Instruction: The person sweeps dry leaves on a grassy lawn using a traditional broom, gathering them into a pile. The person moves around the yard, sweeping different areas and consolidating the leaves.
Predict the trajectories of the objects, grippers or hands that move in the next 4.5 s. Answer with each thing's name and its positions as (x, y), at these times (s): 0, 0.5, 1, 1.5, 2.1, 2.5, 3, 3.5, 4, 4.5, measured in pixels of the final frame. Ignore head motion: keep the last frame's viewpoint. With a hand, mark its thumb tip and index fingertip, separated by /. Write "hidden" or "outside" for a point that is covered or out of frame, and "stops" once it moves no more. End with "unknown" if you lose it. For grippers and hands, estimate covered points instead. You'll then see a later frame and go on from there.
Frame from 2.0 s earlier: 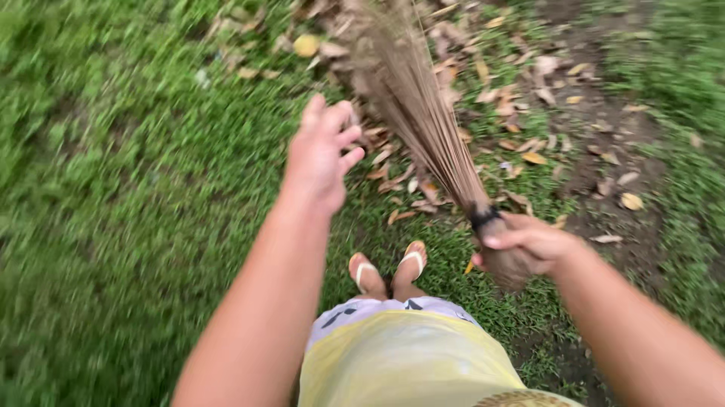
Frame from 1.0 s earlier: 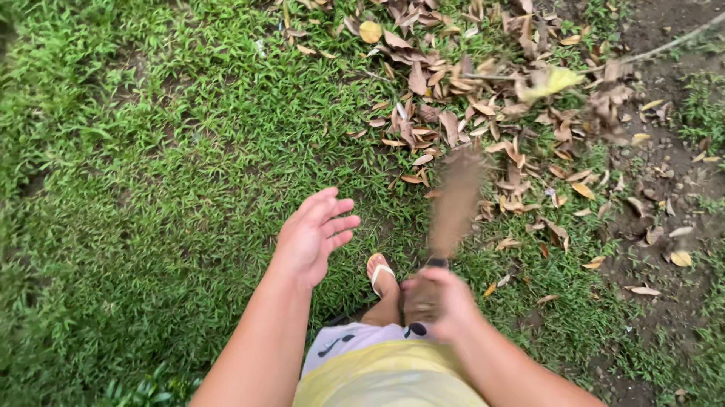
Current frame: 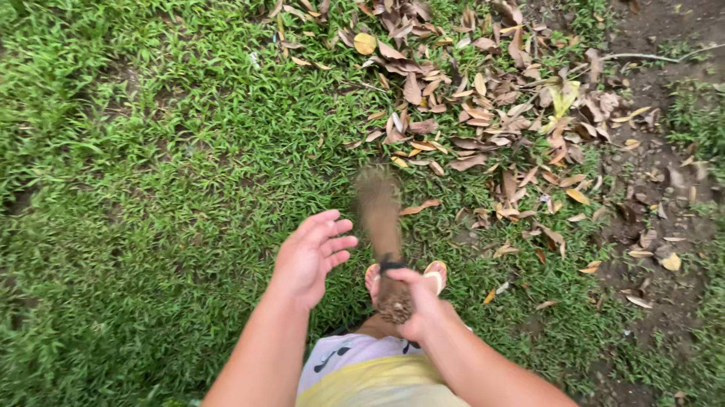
brown stick broom: (385, 237) (579, 232) (389, 229) (381, 193) (362, 157) (342, 149) (358, 96) (576, 142) (307, 146) (321, 113)
pile of dry leaves: (498, 122) (498, 122) (498, 122) (481, 83) (475, 58) (468, 74) (490, 57) (519, 77) (511, 89) (511, 89)
long thin twig: (629, 57) (629, 57) (629, 57) (629, 57) (629, 57) (629, 57) (629, 57) (635, 30) (620, 42) (620, 42)
left hand: (329, 225)/(337, 215) (330, 213)/(334, 211) (297, 207)/(300, 205) (268, 215)/(268, 213) (249, 188)/(251, 182) (320, 147)/(323, 124) (333, 42)/(326, 41) (262, 91)/(269, 93) (247, 67)/(254, 69) (199, 88)/(206, 90)
right hand: (394, 270)/(383, 276) (495, 251)/(494, 253) (406, 243)/(399, 257) (360, 244)/(350, 260) (309, 218)/(312, 219) (341, 174)/(333, 185) (365, 143)/(357, 150) (501, 153)/(497, 158) (320, 167)/(312, 179) (293, 150)/(289, 159)

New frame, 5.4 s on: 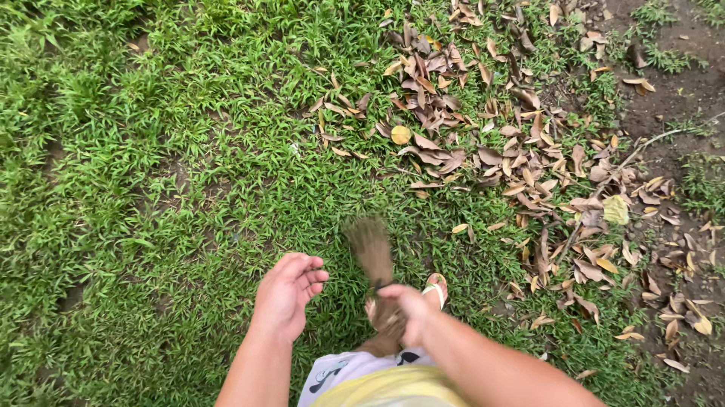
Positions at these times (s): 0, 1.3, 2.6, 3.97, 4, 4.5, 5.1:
brown stick broom: (377, 269) (447, 235) (439, 266) (466, 251) (471, 247) (372, 172) (413, 173)
pile of dry leaves: (538, 179) (538, 179) (538, 179) (538, 179) (538, 179) (538, 179) (537, 153)
left hand: (303, 259)/(308, 260) (345, 262)/(350, 263) (400, 250)/(404, 252) (402, 183)/(401, 183) (399, 183)/(399, 183) (343, 187)/(345, 179) (309, 171)/(314, 167)
right hand: (379, 291)/(370, 303) (452, 255)/(445, 263) (441, 290)/(439, 304) (457, 272)/(454, 277) (459, 269)/(455, 274) (382, 196)/(374, 210) (404, 207)/(392, 218)

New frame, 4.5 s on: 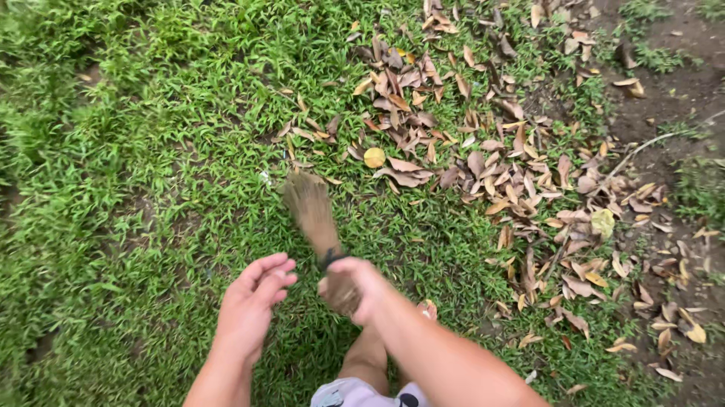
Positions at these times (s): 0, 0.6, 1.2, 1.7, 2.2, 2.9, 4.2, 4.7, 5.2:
brown stick broom: (322, 235) (366, 235) (482, 205) (214, 211) (374, 137) (225, 144) (132, 85) (271, 105) (174, 128)
pile of dry leaves: (527, 192) (508, 187) (495, 202) (444, 174) (428, 103) (354, 38) (518, 153) stops
left hand: (277, 273)/(284, 257) (238, 260)/(249, 247) (177, 243)/(195, 227) (133, 199)/(160, 195) (113, 163)/(146, 164) (22, 229)/(63, 224) outside outside/(4, 167) outside/(35, 146)
right hand: (333, 263)/(326, 277) (357, 275)/(345, 286) (416, 222)/(412, 223) (242, 222)/(237, 235) (321, 176)/(316, 182) (161, 194)/(166, 199) (78, 123)/(86, 130) (226, 130)/(227, 134) (189, 140)/(183, 154)

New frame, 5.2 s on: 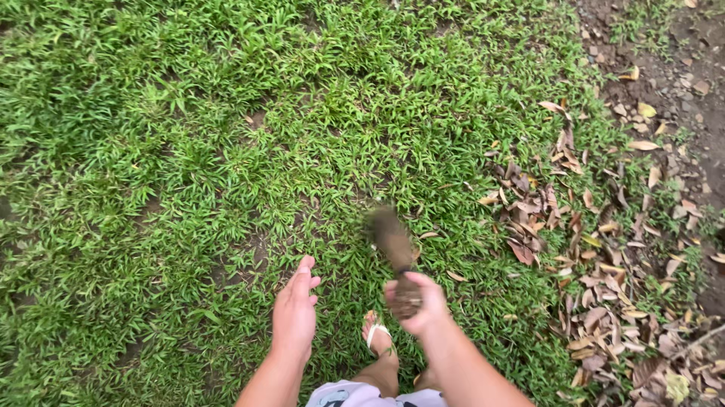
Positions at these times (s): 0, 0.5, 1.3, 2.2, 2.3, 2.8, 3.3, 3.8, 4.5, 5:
brown stick broom: (397, 253) (411, 274) (423, 322) (547, 390) outside outside outside outside (576, 318) (581, 236)
pile of dry leaves: (589, 277) (589, 277) (589, 277) (589, 277) (695, 391) outside outside outside (717, 364) outside
left hand: (303, 269)/(310, 260) (343, 263)/(348, 252) unknown
right hand: (410, 270)/(398, 278) (408, 307)/(392, 316) (438, 358)/(422, 361) outside outside outside outside outside (589, 345)/(569, 349) (555, 263)/(540, 259)

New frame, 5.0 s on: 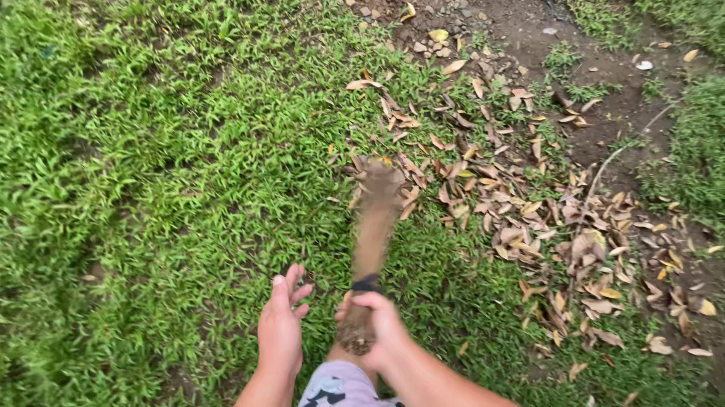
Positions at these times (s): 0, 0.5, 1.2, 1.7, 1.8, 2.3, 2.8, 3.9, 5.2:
brown stick broom: (369, 251) (481, 224) (397, 176) (356, 182) (384, 194) (487, 194) (450, 223) (421, 245) (526, 140)
pile of dry leaves: (521, 220) (510, 205) (534, 172) (558, 161) (558, 161) (593, 151) (587, 167) (552, 190) (587, 157)
left hand: (277, 279)/(297, 268) (232, 259)/(256, 254) (261, 248)/(278, 242) (291, 209)/(306, 206) (302, 201)/(316, 199) (345, 184)/(355, 186) (326, 222)/(333, 220) (321, 237)/(333, 230) (388, 185)/(386, 190)
right hand: (359, 293)/(346, 297) (432, 252)/(429, 254) (390, 197)/(384, 203) (376, 206)/(363, 214) (408, 211)/(395, 224) (461, 237)/(454, 240) (415, 268)/(414, 272) (426, 273)/(424, 281) (488, 182)/(485, 187)

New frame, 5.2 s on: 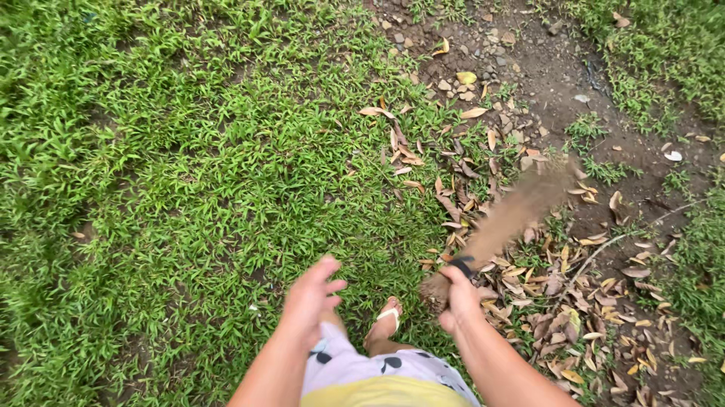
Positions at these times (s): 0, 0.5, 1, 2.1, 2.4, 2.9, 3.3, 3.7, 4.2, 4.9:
brown stick broom: (492, 235) (287, 153) (297, 156) (334, 120) (425, 141) (393, 141) (382, 123) (450, 209) (417, 166) (568, 220)
pile of dry leaves: (538, 277) (502, 217) (464, 138) (463, 141) (481, 132) (512, 161) (538, 155) (546, 204) (584, 202) (660, 209)
left hand: (328, 260)/(334, 257) (331, 196)/(318, 199) (242, 225)/(245, 190) (345, 162)/(339, 167) (363, 173)/(384, 148) (381, 176)/(378, 167) (358, 170)/(355, 147) (440, 240)/(429, 232) (419, 198)/(402, 197) (442, 169)/(430, 158)
right hand: (444, 266)/(441, 268) (409, 243)/(412, 232) (398, 199)/(404, 187) (423, 171)/(434, 163) (475, 196)/(481, 189) (456, 238)/(465, 227) (467, 227)/(475, 217) (474, 249)/(482, 241) (408, 200)/(391, 205) (513, 226)/(502, 228)

